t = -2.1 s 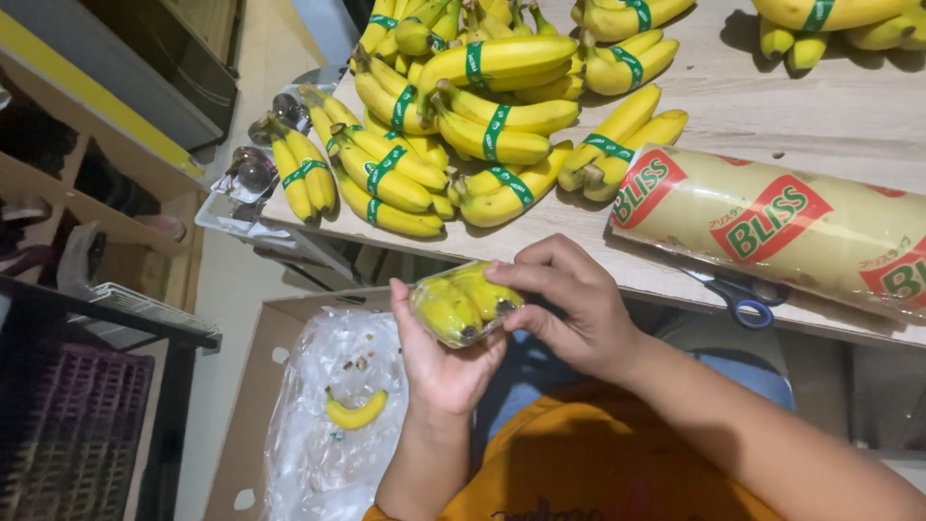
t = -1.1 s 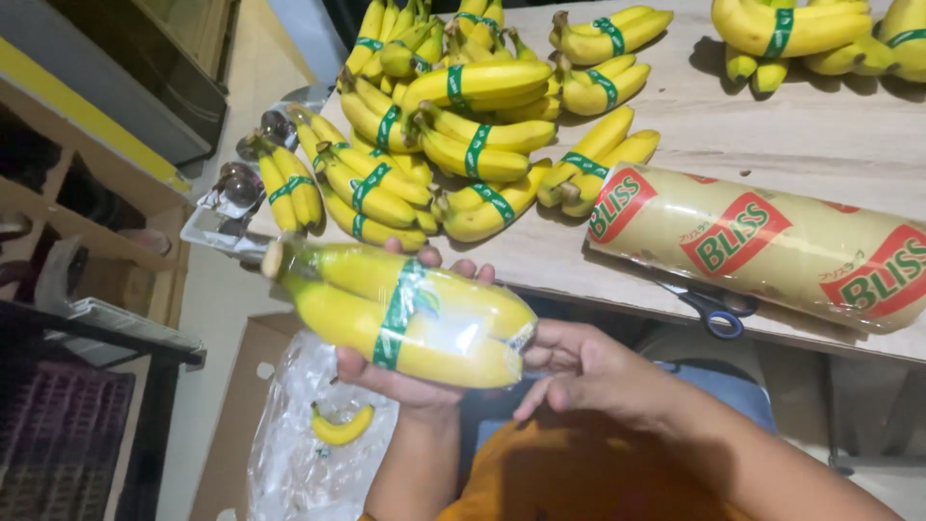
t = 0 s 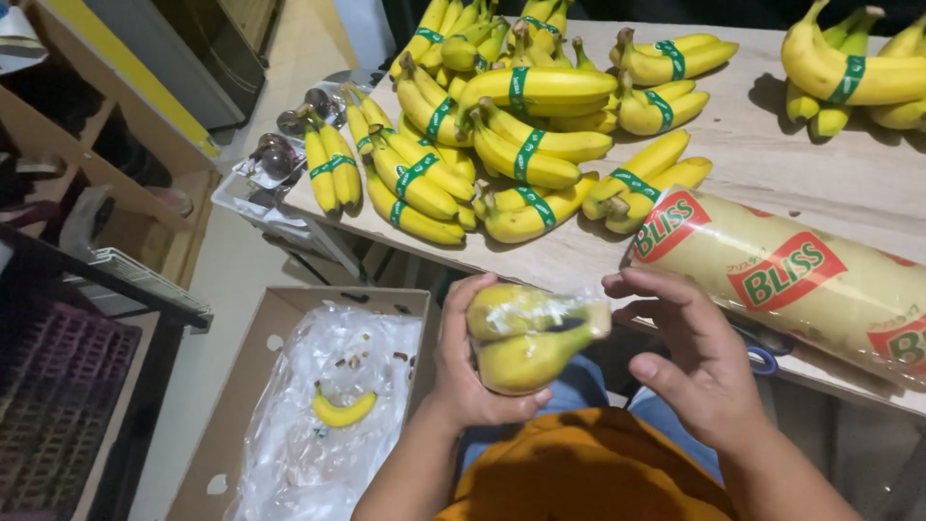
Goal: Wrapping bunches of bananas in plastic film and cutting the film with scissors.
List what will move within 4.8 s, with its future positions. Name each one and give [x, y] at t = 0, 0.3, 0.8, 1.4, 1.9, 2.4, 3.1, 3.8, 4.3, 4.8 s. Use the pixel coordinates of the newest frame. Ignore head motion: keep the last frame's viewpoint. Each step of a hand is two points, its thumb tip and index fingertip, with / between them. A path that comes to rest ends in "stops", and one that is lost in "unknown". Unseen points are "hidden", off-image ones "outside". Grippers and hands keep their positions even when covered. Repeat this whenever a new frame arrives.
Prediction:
film-wrapped banana pair with green band: [528, 337] [545, 346] [553, 346] [563, 341] [552, 332] [561, 338] [558, 346] [593, 382] [596, 386] [580, 373]
left hand: [544, 392]/[488, 280] [558, 397]/[507, 290] [569, 392]/[528, 293] [569, 393]/[540, 290] [562, 377]/[526, 284] [568, 386]/[542, 291] [560, 395]/[543, 294] [586, 431]/[582, 326] [588, 436]/[577, 329] [579, 422]/[563, 318]
right hand: [635, 359]/[630, 279] [616, 362]/[619, 303] [580, 362]/[594, 347] [641, 342]/[643, 345] [605, 368]/[624, 328] [657, 307]/[651, 317] [625, 371]/[622, 372] [617, 307]/[612, 307] [635, 345]/[633, 359] [634, 419]/[652, 388]

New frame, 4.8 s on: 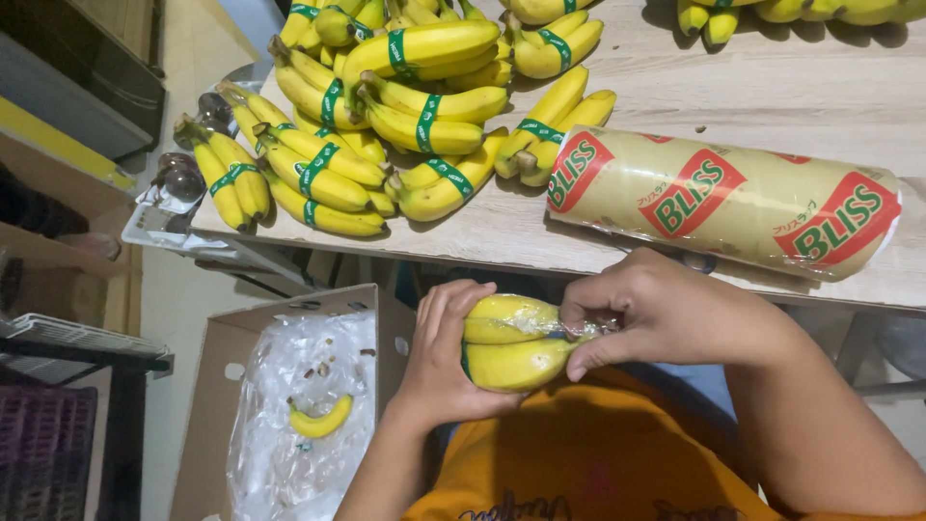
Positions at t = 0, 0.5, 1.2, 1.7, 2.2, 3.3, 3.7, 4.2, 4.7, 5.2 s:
film-wrapped banana pair with green band: [517, 343] [505, 336] [496, 333] [476, 299] [550, 283] [526, 314] stops
left hand: [528, 389]/[491, 290] [511, 378]/[471, 288] [517, 372]/[468, 283] [501, 338]/[428, 265] [514, 376]/[477, 277] [567, 371]/[508, 258] [560, 362]/[507, 257] [555, 356]/[506, 259] stops
right hand: [571, 378]/[586, 342] [578, 352]/[583, 355] [541, 337]/[515, 303] [598, 298]/[592, 298] [539, 318]/[557, 254] [561, 316]/[552, 299] [573, 328]/[570, 328] [557, 310]/[562, 317] [581, 299]/[572, 292] [578, 284]/[582, 292]

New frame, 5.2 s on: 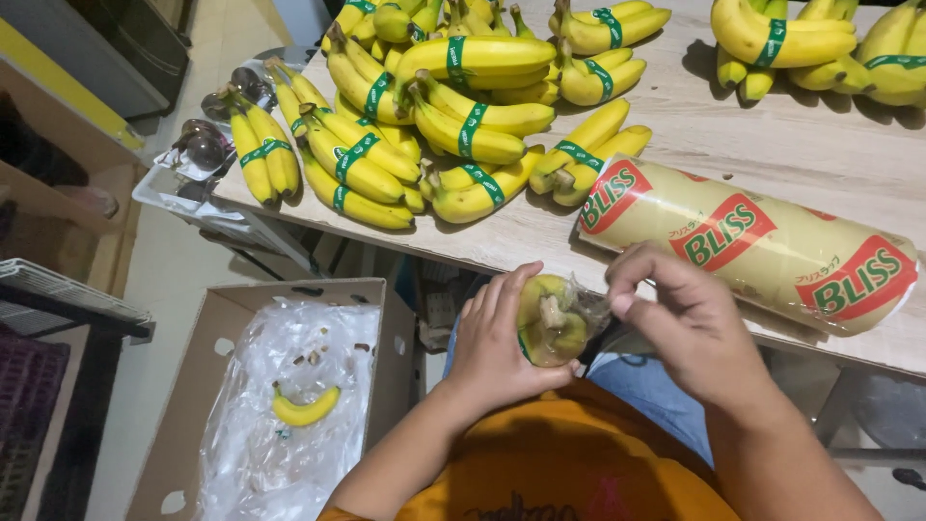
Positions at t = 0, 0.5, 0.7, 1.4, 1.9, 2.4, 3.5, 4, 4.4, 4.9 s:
film-wrapped banana pair with green band: [551, 320] [551, 321] [556, 330] [553, 335] [541, 329] [548, 339] [543, 333] [543, 333] [541, 335] [550, 335]
left hand: [573, 366]/[539, 269] [574, 371]/[545, 272] [576, 384]/[557, 282] [574, 391]/[560, 286] [565, 389]/[537, 278] [571, 399]/[551, 289] [569, 394]/[541, 277] [565, 388]/[543, 284] [564, 389]/[542, 287] [575, 399]/[549, 282]
right hand: [616, 297]/[619, 305] [641, 285]/[639, 293] [637, 283]/[638, 293] [630, 288]/[628, 291] [605, 309]/[597, 308] [584, 309]/[568, 307] [660, 301]/[653, 295] [578, 346]/[573, 310] [632, 289]/[631, 280] [612, 274]/[597, 294]

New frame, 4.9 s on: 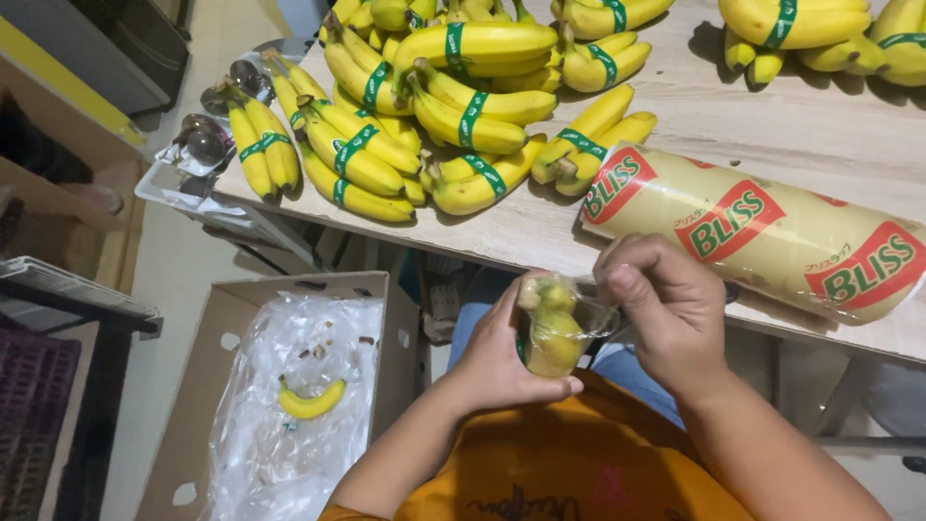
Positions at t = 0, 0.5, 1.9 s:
film-wrapped banana pair with green band: [551, 327] [562, 355] [541, 336]
left hand: [577, 391]/[550, 273] [570, 427]/[584, 312] [492, 397]/[600, 349]
right hand: [613, 264]/[599, 285] [593, 238]/[587, 256] [591, 259]/[553, 263]

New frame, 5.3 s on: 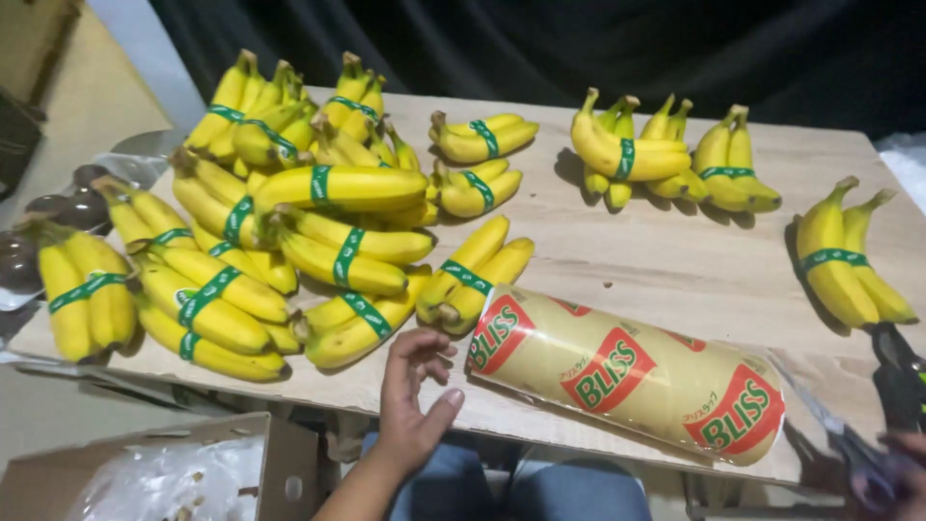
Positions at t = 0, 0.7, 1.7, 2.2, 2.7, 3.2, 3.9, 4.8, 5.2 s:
Bliss plastic film roll: [625, 375] [625, 375] [617, 381] [606, 373] [614, 371] [615, 370] [621, 375] stops
blue-handled scissors: [846, 439] [784, 349] [787, 337] stops
left hand: [459, 391]/[438, 343] [468, 376]/[463, 367] [500, 439]/[468, 374] [512, 402]/[463, 380] [547, 383]/[537, 366] [541, 372]/[541, 374] [551, 396]/[575, 385] [627, 409]/[617, 423] [622, 447]/[642, 441]
right hand: [895, 459]/[885, 437] [803, 379]/[813, 361] [782, 369]/[779, 364] [770, 394]/[769, 362] [765, 385]/[759, 359] [773, 390]/[786, 368] [645, 395]/[639, 401] [685, 422]/[681, 421] [765, 516]/[793, 508]

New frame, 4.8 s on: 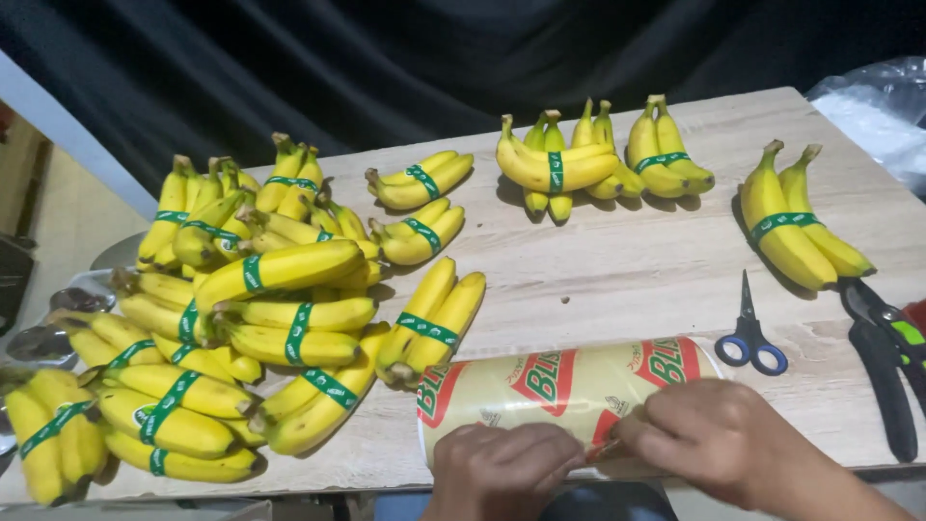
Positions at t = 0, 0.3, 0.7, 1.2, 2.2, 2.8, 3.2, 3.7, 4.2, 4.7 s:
Bliss plastic film roll: [567, 398] [569, 406] [571, 415] [518, 416] outside stops
long banana pair with green band: [793, 223] [793, 223] [791, 214] [799, 170] hidden hidden [508, 396] [486, 397] [484, 396] [479, 399]
left hand: [573, 438]/[567, 454] [571, 481]/[588, 471] [563, 497]/[585, 493] [542, 406]/[569, 403] [425, 390]/[492, 389] [423, 408]/[472, 400] [371, 410]/[457, 401] [412, 267]/[409, 261] [423, 256]/[425, 274] [429, 258]/[439, 277]
right hand: [638, 436]/[635, 435] [752, 512]/[777, 498] [761, 242]/[820, 233] [775, 233]/[768, 140] [522, 390]/[483, 339] [490, 376]/[458, 329] [488, 369]/[458, 324] [497, 365]/[474, 356] [532, 295]/[502, 302] [546, 324]/[536, 286]

